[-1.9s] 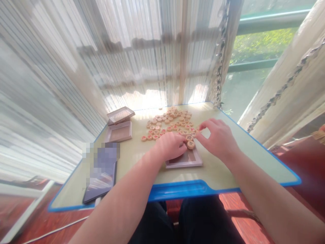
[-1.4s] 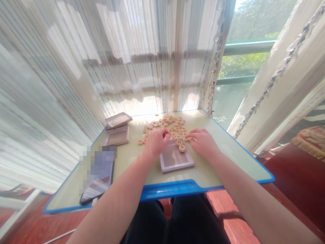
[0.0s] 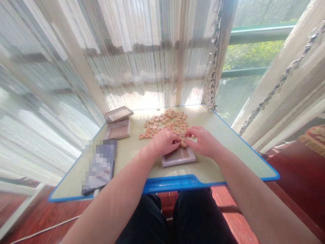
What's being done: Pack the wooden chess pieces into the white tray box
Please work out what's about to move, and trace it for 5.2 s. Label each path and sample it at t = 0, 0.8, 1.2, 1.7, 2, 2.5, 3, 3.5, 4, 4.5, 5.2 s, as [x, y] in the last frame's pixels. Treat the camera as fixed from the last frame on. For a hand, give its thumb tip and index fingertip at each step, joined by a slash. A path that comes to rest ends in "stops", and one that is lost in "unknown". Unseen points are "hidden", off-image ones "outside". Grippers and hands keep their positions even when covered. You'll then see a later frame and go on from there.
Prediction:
round wooden chess piece with black character: hidden hidden hidden hidden hidden hidden hidden hidden [194, 136] [193, 136] [182, 151]
left hand: [179, 143]/[180, 146] [179, 141]/[179, 144] [171, 136]/[171, 135] [168, 137]/[171, 139] [160, 129]/[167, 129] [158, 133]/[167, 130] [158, 121]/[161, 117] [161, 119]/[166, 123] [165, 137]/[170, 134] [164, 139]/[169, 138] [163, 137]/[168, 136]
right hand: [187, 139]/[185, 138] [185, 144]/[185, 141] [193, 133]/[195, 141] [190, 141]/[192, 146] [192, 134]/[190, 140] [193, 135]/[188, 134] [197, 133]/[193, 128] [190, 133]/[188, 131] [188, 139]/[188, 138] [190, 140]/[189, 139] [179, 156]/[176, 157]

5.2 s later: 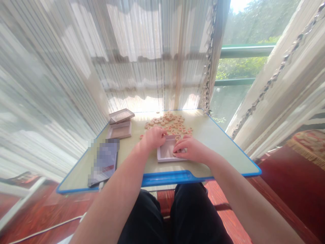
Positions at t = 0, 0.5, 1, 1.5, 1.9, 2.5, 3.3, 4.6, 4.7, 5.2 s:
left hand: [162, 137]/[167, 137] [162, 137]/[166, 136] [167, 137]/[171, 135] [173, 142]/[173, 143] [175, 144]/[173, 145] [175, 144]/[172, 145] [174, 144]/[172, 145] [177, 135]/[173, 138] [176, 135]/[173, 138] [172, 139]/[174, 141]
right hand: [176, 154]/[174, 155] [179, 152]/[177, 154] [181, 151]/[178, 152] [182, 150]/[179, 151] [179, 143]/[181, 140] [182, 137]/[185, 134] [179, 145]/[182, 142] [184, 135]/[181, 138] [184, 135]/[181, 138] [178, 133]/[183, 135]

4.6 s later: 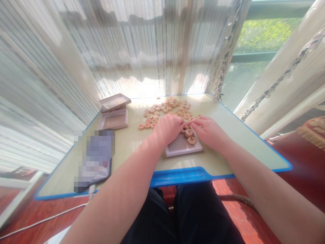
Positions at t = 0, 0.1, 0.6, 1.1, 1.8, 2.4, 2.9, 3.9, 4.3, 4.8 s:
round wooden chess piece with black character: [187, 127] [187, 127] [187, 127] [187, 127] [186, 128] [190, 118] [189, 124] stops
left hand: [185, 124]/[179, 128] [184, 124]/[179, 128] [179, 129]/[181, 131] [180, 127]/[180, 129] [180, 127]/[180, 131] [183, 128]/[181, 131] stops
right hand: [193, 123]/[188, 127] [193, 123]/[188, 127] [185, 121]/[191, 124] [185, 125]/[192, 126] [192, 128]/[189, 128] [190, 122]/[190, 119] [190, 126]/[187, 124] [187, 129]/[188, 126] [191, 130]/[185, 126] [190, 128]/[186, 126]

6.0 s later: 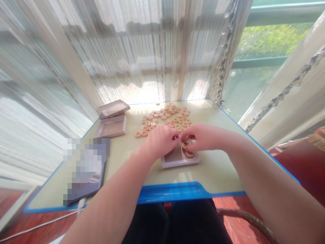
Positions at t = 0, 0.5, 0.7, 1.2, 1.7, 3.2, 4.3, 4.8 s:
round wooden chess piece with black character: [185, 144] [185, 139] [184, 137] stops
left hand: [175, 138]/[178, 141] [179, 144]/[180, 146] [179, 144]/[180, 147] [183, 145]/[182, 146] [184, 145]/[183, 147] [184, 145]/[183, 147] [160, 116]/[159, 112] [150, 113]/[154, 111]
right hand: [189, 148]/[185, 147] [192, 152]/[190, 147] [194, 156]/[191, 149] [192, 148]/[191, 143] [190, 144]/[190, 140] [192, 152]/[191, 153] [185, 118]/[183, 115] [186, 125]/[179, 127]

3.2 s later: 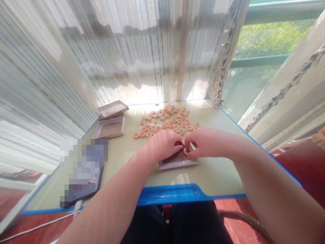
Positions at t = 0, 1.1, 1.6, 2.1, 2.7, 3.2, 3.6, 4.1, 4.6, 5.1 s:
round wooden chess piece with black character: [187, 153] [187, 153] [187, 153] [187, 153] [187, 153] [187, 153] [187, 153] [187, 151] [182, 147] [180, 160]
left hand: [182, 146]/[182, 148] [158, 117]/[158, 112] [148, 113]/[153, 112] [150, 117]/[155, 116] [152, 124]/[159, 123] [165, 122]/[164, 135] [159, 118]/[161, 127] [152, 114]/[155, 124] [153, 115]/[154, 125] [150, 120]/[150, 118]
right hand: [190, 153]/[189, 154] [184, 119]/[182, 116] [184, 126]/[178, 127] [185, 123]/[184, 117] [184, 121]/[180, 121] [186, 127]/[185, 129] [188, 145]/[188, 142] [185, 143]/[190, 140] [184, 151]/[185, 147] [191, 151]/[193, 155]

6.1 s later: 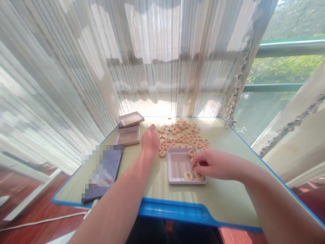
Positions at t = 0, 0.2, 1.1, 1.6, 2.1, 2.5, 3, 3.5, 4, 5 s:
round wooden chess piece: hidden hidden hidden hidden [178, 125] [177, 124] [182, 114] [206, 140] [205, 151] [199, 154]
right hand: [200, 171]/[198, 176] [202, 175]/[198, 178] [179, 130]/[176, 130] [178, 128]/[176, 129] [179, 128]/[177, 126] [178, 127]/[178, 127] [182, 114]/[179, 112] [203, 144]/[200, 139] [205, 155]/[201, 150] [198, 158]/[197, 153]

